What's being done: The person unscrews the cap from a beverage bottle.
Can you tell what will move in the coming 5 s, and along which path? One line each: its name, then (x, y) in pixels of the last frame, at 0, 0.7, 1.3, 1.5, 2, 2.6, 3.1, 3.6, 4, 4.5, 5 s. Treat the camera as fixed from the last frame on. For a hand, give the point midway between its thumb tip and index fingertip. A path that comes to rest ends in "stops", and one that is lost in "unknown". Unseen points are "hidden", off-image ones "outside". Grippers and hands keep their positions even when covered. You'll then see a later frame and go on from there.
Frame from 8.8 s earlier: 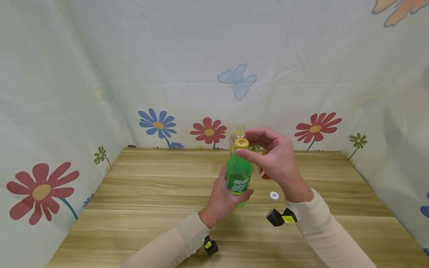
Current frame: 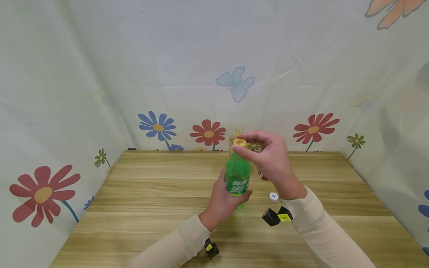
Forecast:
green Sprite bottle: (237, 176) (238, 175) (239, 176) (239, 176) (238, 176) (238, 176) (237, 175) (236, 176) (235, 174) (221, 169) (206, 158)
orange-yellow bottle cap: (239, 143) (240, 142) (241, 142) (240, 142) (240, 143) (240, 142) (240, 142) (240, 141) (238, 140) (236, 142) (226, 152)
left hand: (247, 176) (248, 176) (249, 176) (249, 176) (248, 176) (248, 176) (247, 176) (246, 176) (245, 176) (231, 170) (218, 161)
right hand: (238, 143) (238, 141) (240, 144) (239, 143) (238, 143) (238, 143) (240, 144) (238, 142) (238, 141) (236, 142) (227, 153)

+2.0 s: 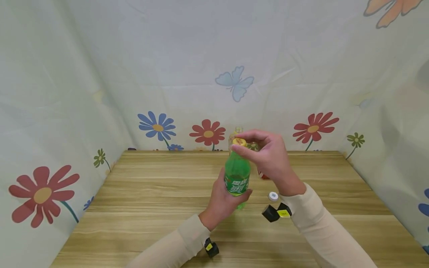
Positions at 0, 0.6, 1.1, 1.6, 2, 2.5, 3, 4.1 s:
green Sprite bottle: (237, 176) (237, 176) (237, 175) (236, 175) (234, 174) (221, 169) (206, 158) (200, 147)
orange-yellow bottle cap: (239, 142) (239, 142) (239, 142) (239, 141) (237, 140) (236, 142) (226, 152) (218, 178)
left hand: (247, 176) (247, 176) (247, 175) (246, 176) (244, 175) (231, 170) (217, 160) (209, 148)
right hand: (237, 143) (237, 142) (239, 143) (237, 142) (237, 141) (235, 142) (227, 153) (219, 176)

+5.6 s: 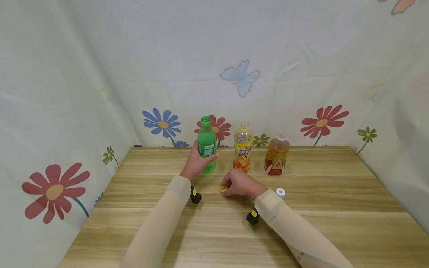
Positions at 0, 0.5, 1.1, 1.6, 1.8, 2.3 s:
right hand: (225, 190) (225, 189) (225, 188) (215, 155) (213, 141) (207, 138)

